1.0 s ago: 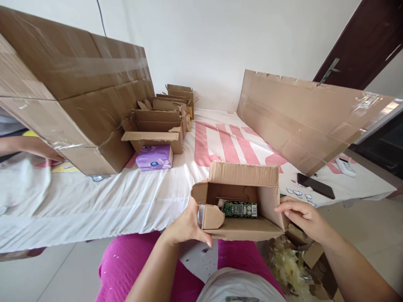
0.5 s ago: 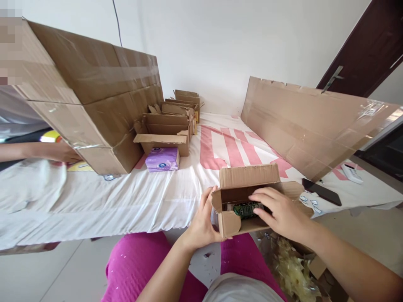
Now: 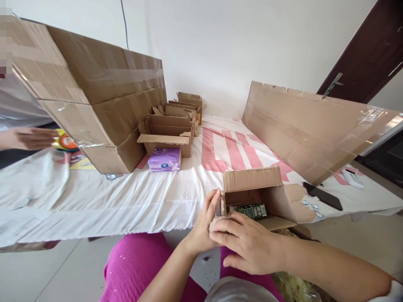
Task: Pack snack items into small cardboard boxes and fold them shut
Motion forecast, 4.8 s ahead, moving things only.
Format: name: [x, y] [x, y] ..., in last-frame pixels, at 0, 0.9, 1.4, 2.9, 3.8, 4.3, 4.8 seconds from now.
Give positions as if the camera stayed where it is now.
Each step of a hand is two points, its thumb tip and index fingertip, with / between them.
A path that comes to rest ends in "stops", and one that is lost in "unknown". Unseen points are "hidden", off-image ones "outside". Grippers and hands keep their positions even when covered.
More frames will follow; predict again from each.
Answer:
small open cardboard box: [257, 204] [257, 212] [200, 170] [217, 191] stops
green and white drink carton: [248, 211] [245, 211] [321, 183] [253, 204] stops
left hand: [232, 236]/[221, 194] [239, 249]/[223, 196] [185, 196]/[174, 179] [189, 204]/[189, 174] [199, 201]/[189, 177] stops
right hand: [223, 271]/[209, 240] [244, 224]/[244, 206] [300, 191]/[311, 169] [253, 190]/[250, 180] [248, 177]/[251, 171] [253, 179]/[252, 173] [254, 181]/[253, 174]

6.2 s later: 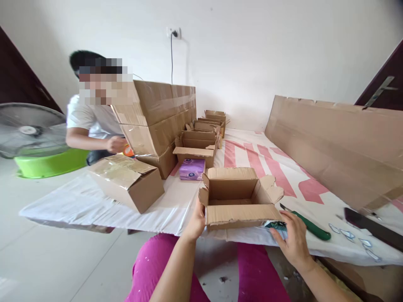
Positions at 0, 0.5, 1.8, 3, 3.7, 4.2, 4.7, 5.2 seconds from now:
small open cardboard box: [238, 200] [189, 183] [187, 177] [196, 155] stops
green and white drink carton: [276, 225] [276, 225] [276, 225] [280, 220] [258, 171] [223, 187] [204, 173] [203, 173]
taped cardboard box with wipes pack: [127, 182] [127, 182] [127, 182] [127, 182] [127, 182] [127, 182] [127, 182] [138, 183]
left hand: [219, 215]/[209, 185] [164, 199]/[147, 189] [195, 197]/[182, 192] [226, 194]/[226, 186] [250, 169]/[247, 166] [216, 187]/[215, 179] [206, 187]/[203, 180] [155, 180]/[142, 164]
right hand: [272, 228]/[277, 214] [274, 228]/[278, 213] [275, 227]/[277, 214] [277, 226]/[283, 212] [266, 175]/[269, 166] [238, 192]/[239, 183] [238, 195]/[236, 189] [238, 195]/[236, 192]

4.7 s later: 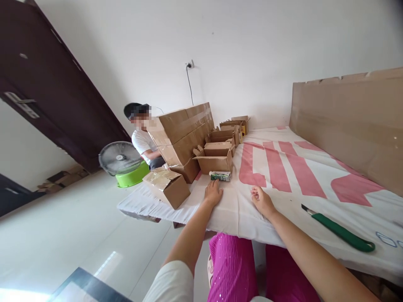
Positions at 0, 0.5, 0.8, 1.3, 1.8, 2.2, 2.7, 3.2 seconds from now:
taped cardboard box with wipes pack: [167, 187] [172, 187] [172, 194] [235, 220] [253, 211] stops
green utility knife: [339, 229] [339, 229] [339, 229] [339, 229] [323, 221] [326, 211] [248, 193] [246, 197]
left hand: [223, 189]/[220, 183] [181, 184]/[172, 173] [175, 196]/[171, 183] [211, 241]/[223, 233] [213, 210]/[212, 198] [224, 213]/[228, 210] [221, 217]/[228, 213] [222, 218]/[228, 213]
right hand: [253, 195]/[250, 189] [252, 196]/[250, 192] [252, 197]/[250, 194] [269, 191]/[258, 186] [322, 229]/[320, 220] [330, 217]/[324, 207] [257, 194]/[242, 188] [252, 196]/[241, 194]

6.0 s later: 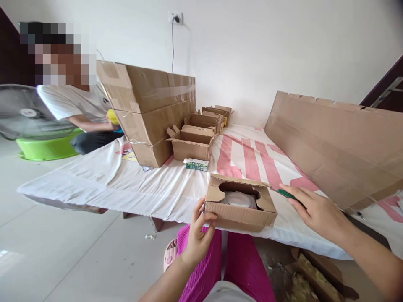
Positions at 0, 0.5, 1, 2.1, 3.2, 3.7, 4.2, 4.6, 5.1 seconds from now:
taped cardboard box with wipes pack: [239, 206] [255, 207] [259, 204] [232, 203] stops
green utility knife: [285, 193] hidden hidden [300, 216] stops
left hand: [212, 221]/[215, 221] [223, 226]/[226, 226] [219, 217]/[219, 202] [219, 216]/[209, 199] [219, 218]/[213, 214] [220, 219]/[213, 216] [219, 221]/[212, 216] [218, 220]/[211, 216] [218, 218]/[212, 212]

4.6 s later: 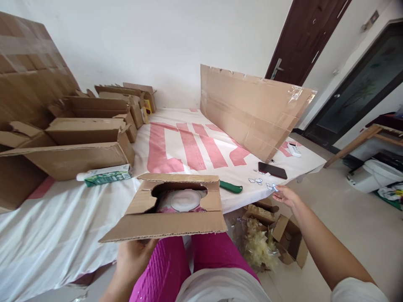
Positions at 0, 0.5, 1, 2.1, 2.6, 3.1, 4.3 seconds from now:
bunch of small blue and white stickers: [264, 184] [264, 184] [264, 184] [262, 181] [263, 181] [260, 177] [252, 178]
right hand: [273, 186]/[275, 186] [276, 183]/[274, 183] [275, 179]/[274, 182] [266, 184]/[267, 179] [266, 175]/[266, 178] [261, 176]/[263, 174] [249, 174]/[252, 176]

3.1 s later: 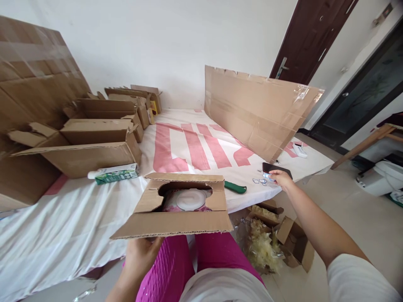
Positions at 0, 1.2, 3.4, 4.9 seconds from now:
taped cardboard box with wipes pack: [181, 206] [182, 205] [190, 207] [190, 207]
bunch of small blue and white stickers: [264, 178] [256, 179] [189, 271] hidden
left hand: [166, 228]/[160, 231] [166, 228]/[162, 229] [187, 249]/[194, 255] outside
right hand: [265, 176]/[268, 174] [253, 174]/[256, 176] [196, 273]/[184, 266] unknown

